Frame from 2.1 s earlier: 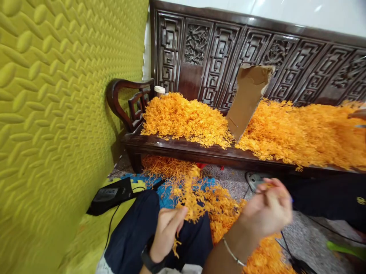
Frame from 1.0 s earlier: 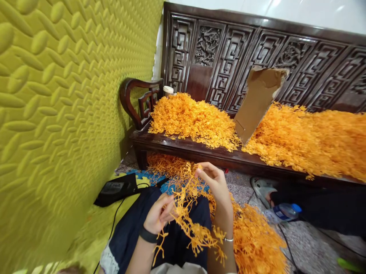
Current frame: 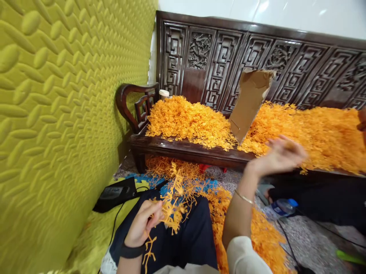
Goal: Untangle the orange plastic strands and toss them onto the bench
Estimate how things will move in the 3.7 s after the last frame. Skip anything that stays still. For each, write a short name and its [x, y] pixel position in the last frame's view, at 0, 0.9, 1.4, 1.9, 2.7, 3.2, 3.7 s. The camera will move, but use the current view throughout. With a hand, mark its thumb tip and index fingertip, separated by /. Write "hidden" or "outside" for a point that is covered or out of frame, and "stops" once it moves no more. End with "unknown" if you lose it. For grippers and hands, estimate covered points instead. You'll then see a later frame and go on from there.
tangled orange plastic strand bunch: [173, 205] [182, 206] [195, 210] [176, 201] [179, 206] [186, 215] [179, 208]
left hand: [162, 201]/[148, 229] [173, 199]/[161, 224] [187, 200]/[177, 224] [163, 194]/[157, 216] [165, 200]/[158, 222] [175, 208]/[166, 232] [167, 200]/[159, 222]
right hand: [280, 142]/[280, 137] [190, 169]/[192, 173] [215, 158]/[213, 164] [301, 171]/[301, 158] [177, 177]/[177, 175] [207, 164]/[208, 166] unknown

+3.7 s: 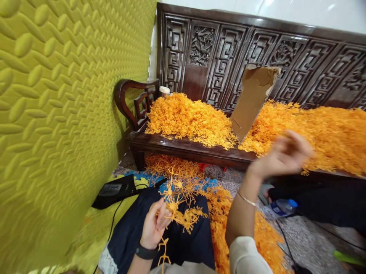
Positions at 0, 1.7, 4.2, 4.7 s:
tangled orange plastic strand bunch: [177, 208] [175, 213] [153, 209] [161, 208]
left hand: [164, 200]/[156, 221] [162, 205]/[155, 229] [141, 205]/[137, 231] [155, 202]/[149, 227]

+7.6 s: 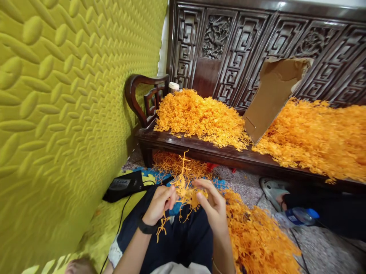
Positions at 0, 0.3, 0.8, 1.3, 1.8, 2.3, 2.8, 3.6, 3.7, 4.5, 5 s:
tangled orange plastic strand bunch: [184, 192] [185, 195] [198, 217] [177, 203] [176, 197] [192, 206] [177, 210] [175, 217] [175, 217] [211, 219] [161, 200]
left hand: [173, 185]/[170, 211] [183, 192]/[180, 218] [193, 212]/[186, 239] [172, 201]/[169, 227] [168, 190]/[169, 215] [189, 201]/[184, 228] [165, 196]/[162, 221] [163, 196]/[157, 223] [164, 194]/[158, 222] [209, 221]/[195, 244] [147, 192]/[145, 218]
right hand: [199, 193]/[196, 184] [191, 193]/[193, 185] [227, 190]/[223, 191] [245, 133]/[254, 125] [185, 195]/[182, 183] [205, 186]/[200, 190] [318, 176]/[321, 175] [173, 211]/[166, 204] [173, 210]/[170, 205] [251, 189]/[254, 192] [315, 154]/[314, 153]

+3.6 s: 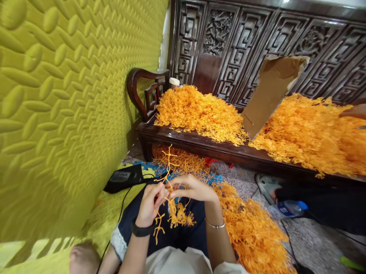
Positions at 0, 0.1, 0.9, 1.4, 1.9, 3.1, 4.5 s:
tangled orange plastic strand bunch: [173, 202] [172, 202] [205, 204] [159, 187] [165, 184] [186, 173] [186, 193]
left hand: [162, 182]/[156, 207] [162, 181]/[157, 207] [204, 205]/[190, 226] [147, 180]/[145, 203] [152, 173]/[153, 191] [172, 185]/[182, 173] [197, 200]/[192, 189]
right hand: [170, 196]/[164, 191] [170, 195]/[168, 191] [244, 179]/[247, 181] [303, 146]/[302, 146] [192, 170]/[188, 160] [196, 182]/[191, 180] [199, 173]/[201, 166]

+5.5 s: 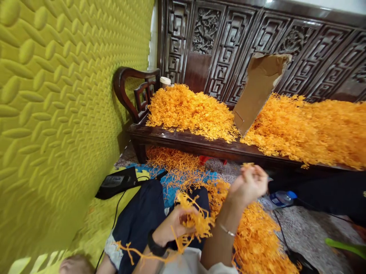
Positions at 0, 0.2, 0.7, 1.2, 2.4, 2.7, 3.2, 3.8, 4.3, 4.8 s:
tangled orange plastic strand bunch: [192, 219] [180, 199] [184, 198] [178, 195] [186, 192] [173, 194] [181, 196] [181, 193] [178, 200] [171, 190]
left hand: [202, 226]/[198, 214] [188, 208]/[186, 204] [186, 209]/[181, 198] [185, 201]/[184, 201] [192, 198]/[187, 206] [181, 196]/[175, 208] [188, 200]/[177, 209] [187, 191]/[181, 203] [185, 201]/[179, 215] [177, 191]/[172, 204]
right hand: [248, 166]/[254, 167] [269, 137]/[278, 136] [206, 133]/[202, 130] [176, 173]/[176, 170] [217, 148]/[219, 149] [258, 119]/[268, 115] [194, 170]/[183, 162] [197, 151]/[199, 154] [256, 126]/[254, 130] [199, 149]/[196, 149]

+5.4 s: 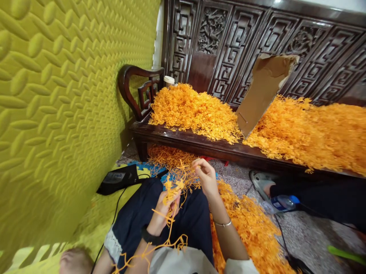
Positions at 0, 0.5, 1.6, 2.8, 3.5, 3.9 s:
tangled orange plastic strand bunch: [174, 192] [172, 192] [174, 193] [167, 198] [174, 200] [178, 197]
left hand: [181, 191]/[176, 204] [179, 195]/[175, 209] [181, 195]/[173, 211] [177, 194]/[169, 209] [182, 197]/[176, 208] [187, 198]/[182, 205]
right hand: [194, 167]/[194, 169] [266, 127]/[268, 126] [177, 169]/[179, 172] [177, 194]/[166, 186] [192, 162]/[196, 165] [203, 158]/[205, 160]

